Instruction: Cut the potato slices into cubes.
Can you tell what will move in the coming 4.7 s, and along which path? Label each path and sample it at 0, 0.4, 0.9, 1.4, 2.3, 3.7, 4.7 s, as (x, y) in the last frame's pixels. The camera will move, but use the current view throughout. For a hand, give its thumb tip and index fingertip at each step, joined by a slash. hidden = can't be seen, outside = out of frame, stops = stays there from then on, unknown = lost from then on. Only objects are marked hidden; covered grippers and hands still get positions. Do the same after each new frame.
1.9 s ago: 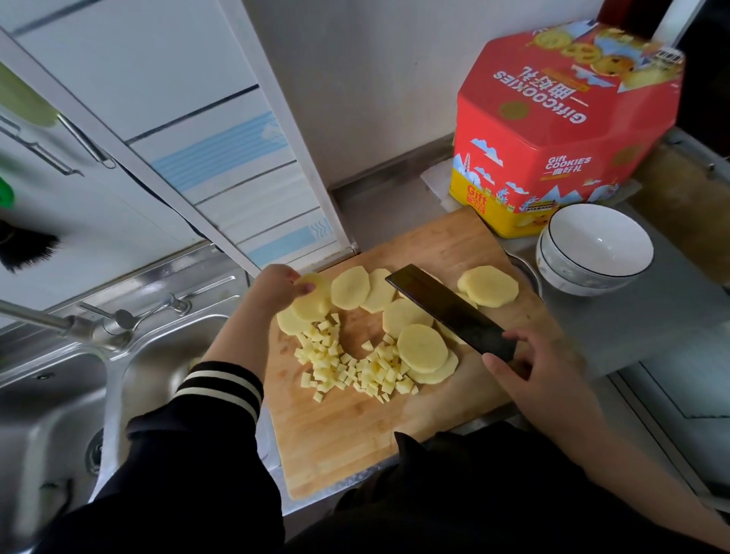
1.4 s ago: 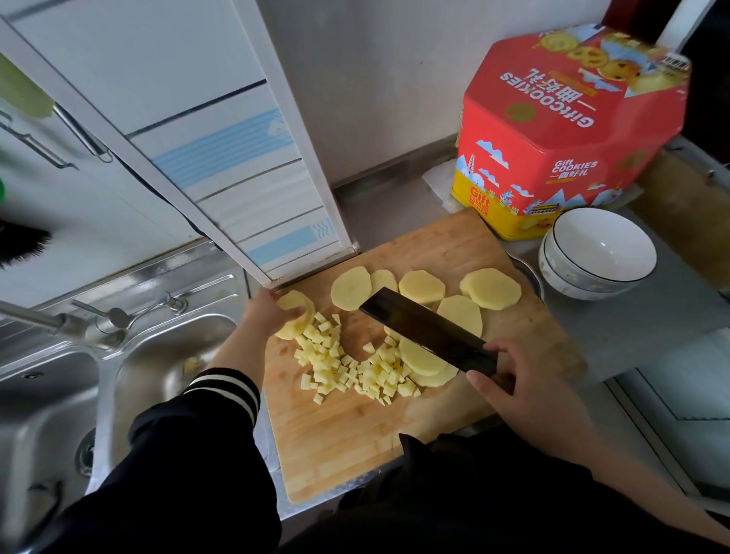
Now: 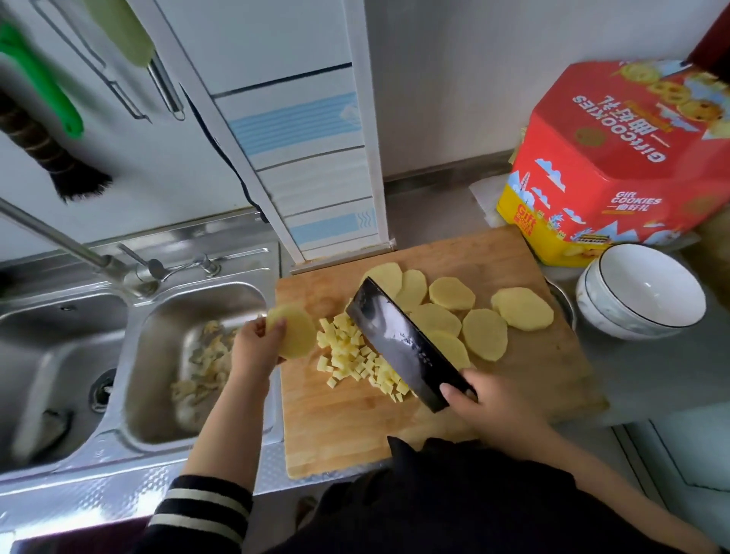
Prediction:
dark cleaver: (405, 343) (380, 330) (351, 347) (326, 380) (389, 336) (384, 363) (375, 340)
stack of potato slices: (292, 331) (322, 409) (304, 418) (291, 426) (320, 409) (320, 409) (335, 396)
pile of potato cubes: (355, 356) (355, 356) (355, 356) (355, 356) (392, 379) (376, 325) (379, 327)
left hand: (282, 320)/(273, 320) (320, 396)/(308, 403) (289, 412)/(296, 410) (278, 421)/(282, 416) (283, 363)/(290, 363) (316, 289)/(322, 270) (360, 413)/(322, 370)
right hand: (440, 384)/(455, 402) (413, 367)/(430, 388) (388, 379)/(406, 377) (368, 399)/(377, 402) (427, 371)/(433, 376) (433, 372)/(443, 373) (419, 362)/(425, 358)

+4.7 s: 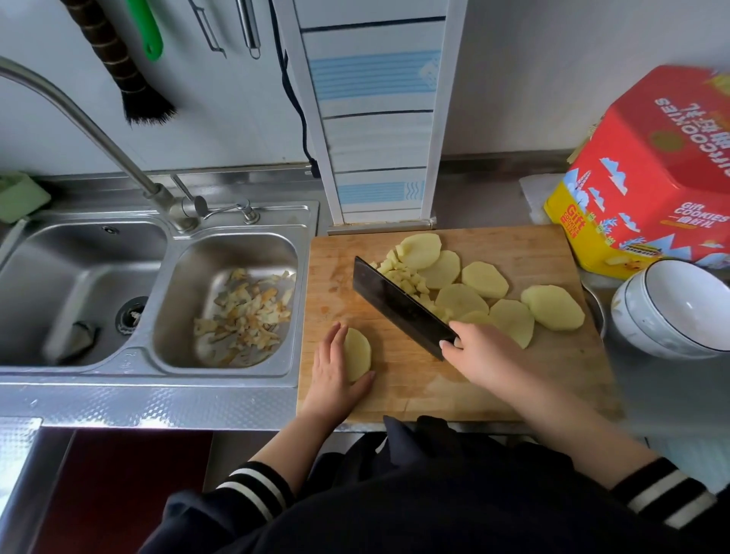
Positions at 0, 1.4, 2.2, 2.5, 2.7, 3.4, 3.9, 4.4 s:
dark cleaver: (404, 307) (388, 319) (383, 317) (371, 337) (374, 340) (381, 338) (388, 347) (414, 357)
stack of potato slices: (354, 354) (378, 364) (385, 360) stops
left hand: (375, 375)/(345, 328) (390, 395)/(370, 341) (390, 372)/(381, 357) (386, 370)/(380, 357) (388, 371)/(382, 353) (384, 366)/(377, 356) (370, 308)/(371, 302) (418, 331)/(395, 340)
right hand: (444, 336)/(449, 334) (428, 359)/(432, 366) (424, 352)/(432, 364) (428, 372)/(427, 376) (436, 376)/(432, 380) (442, 377)/(438, 382) (449, 387)/(440, 390) (452, 385)/(443, 390)

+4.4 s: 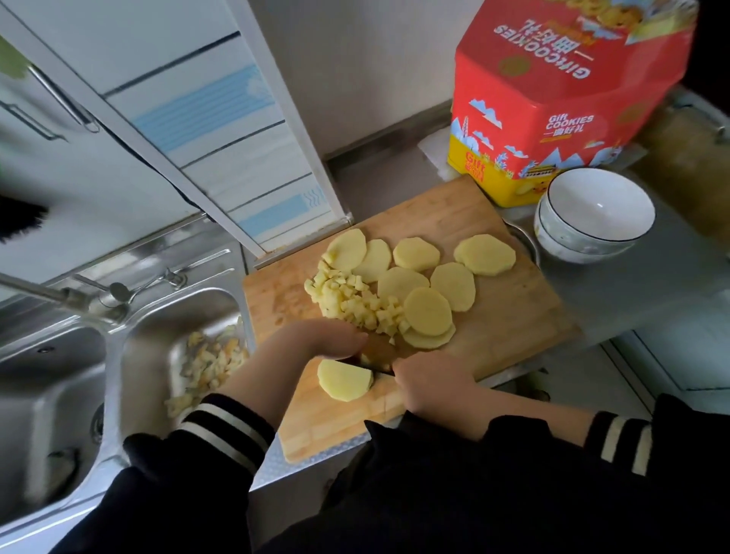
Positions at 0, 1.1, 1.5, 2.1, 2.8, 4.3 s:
dark cleaver: (365, 360) (325, 365) (326, 365) (326, 362) (329, 360) (319, 368)
left hand: (366, 331)/(352, 346) (347, 381)/(343, 375) (346, 378)/(342, 373) (347, 377)/(341, 373) (308, 384)/(310, 371) (337, 384)/(335, 382)
right hand: (409, 372)/(404, 379) (395, 374)/(399, 383) (395, 374)/(400, 382) (398, 373)/(404, 386) (402, 374)/(403, 385) (382, 377)/(390, 387)

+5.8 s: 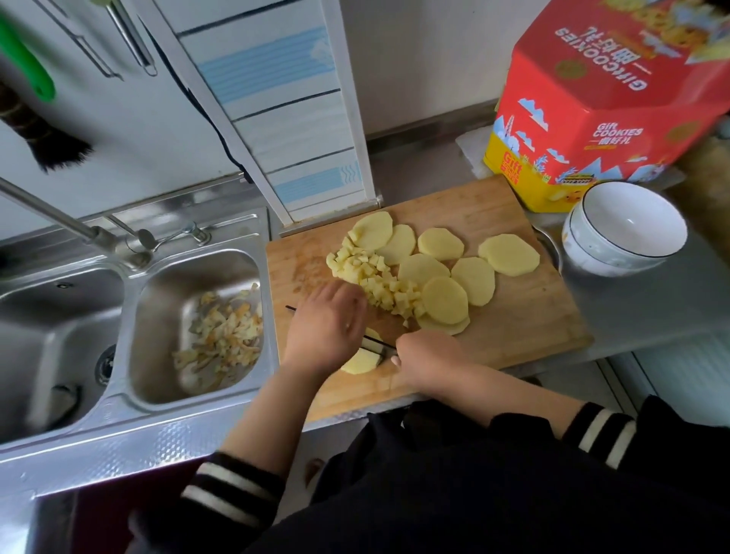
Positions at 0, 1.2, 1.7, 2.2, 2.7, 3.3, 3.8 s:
dark cleaver: (367, 340) (357, 349) (331, 348) (334, 343) (340, 330) (328, 355) (329, 351)
left hand: (360, 297)/(359, 301) (338, 339)/(336, 332) (351, 366)/(351, 362) stops
right hand: (397, 354)/(407, 363) (398, 362)/(409, 374) (398, 365)/(401, 375) (400, 364)/(402, 374) (386, 352)/(397, 357) (386, 366)/(396, 371) (395, 370)/(399, 377)

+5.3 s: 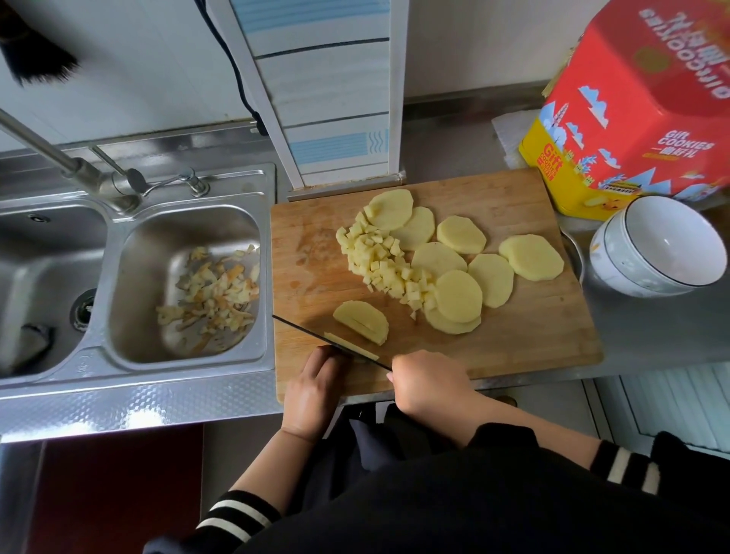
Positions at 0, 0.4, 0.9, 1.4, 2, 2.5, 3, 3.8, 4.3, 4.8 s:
dark cleaver: (332, 343) (343, 351) (347, 360) (340, 361) (342, 360) (332, 342) (338, 331) (365, 300) (419, 249) (411, 251)
stack of potato slices: (358, 328) (362, 329) (362, 329) (362, 330) (364, 329) (362, 331) (360, 328) (357, 334) (371, 337) (372, 337)
left hand: (339, 369)/(343, 357) (316, 321)/(314, 313) (352, 346)/(343, 340) (334, 345)/(340, 345) (345, 333)/(341, 324) (258, 301)/(269, 317) (341, 340)/(333, 346) (347, 345)/(338, 345) (348, 358)/(383, 296) (356, 356)/(380, 297)
right hand: (399, 372)/(404, 379) (407, 378)/(402, 383) (405, 382)/(399, 378) (404, 384)/(395, 383) (405, 388)/(398, 388) (406, 372)/(401, 381) (389, 359)/(402, 369) (404, 337)/(423, 354) (440, 308)/(453, 332) (436, 307)/(453, 332)

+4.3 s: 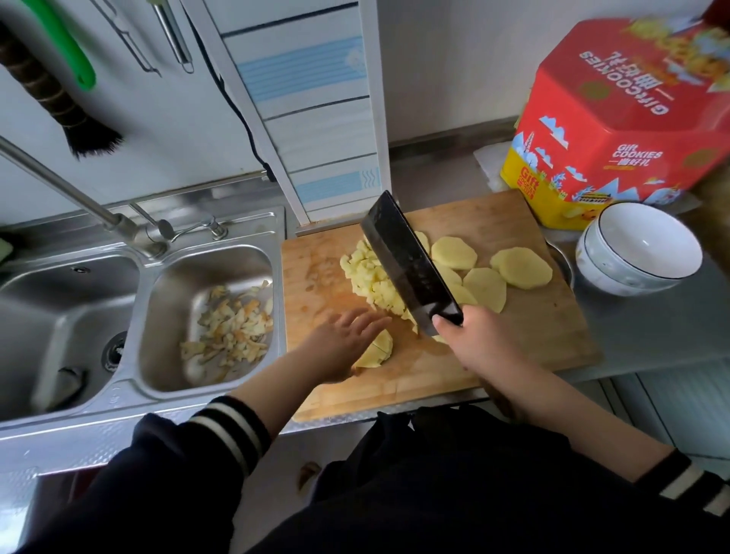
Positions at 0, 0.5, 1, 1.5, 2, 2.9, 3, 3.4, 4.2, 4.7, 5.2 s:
dark cleaver: (409, 263) (403, 265) (359, 305) (349, 320) (346, 312) (329, 323) (330, 321) (339, 323) (334, 329) (346, 319) (332, 334)
stack of potato slices: (374, 348) (376, 348) (341, 352) (345, 352) (347, 353) (350, 340) (350, 339) (350, 339) (350, 342) stops
left hand: (357, 373)/(385, 312) (363, 370)/(383, 314) (375, 359)/(304, 329) (367, 369)/(330, 333) (368, 387)/(342, 327) (360, 345)/(353, 347) (361, 346)/(352, 346) (360, 345)/(351, 344) (357, 351)/(346, 355) (357, 349)/(348, 351) (354, 355)/(345, 357)
right hand: (433, 314)/(448, 336) (430, 314)/(447, 335) (401, 330)/(414, 343) (390, 340)/(402, 348) (393, 331)/(408, 343) (397, 327)/(405, 339) (399, 328)/(404, 338) (407, 333)/(407, 341) (408, 339)/(408, 349) (395, 333)/(409, 341) (405, 343)/(410, 353)

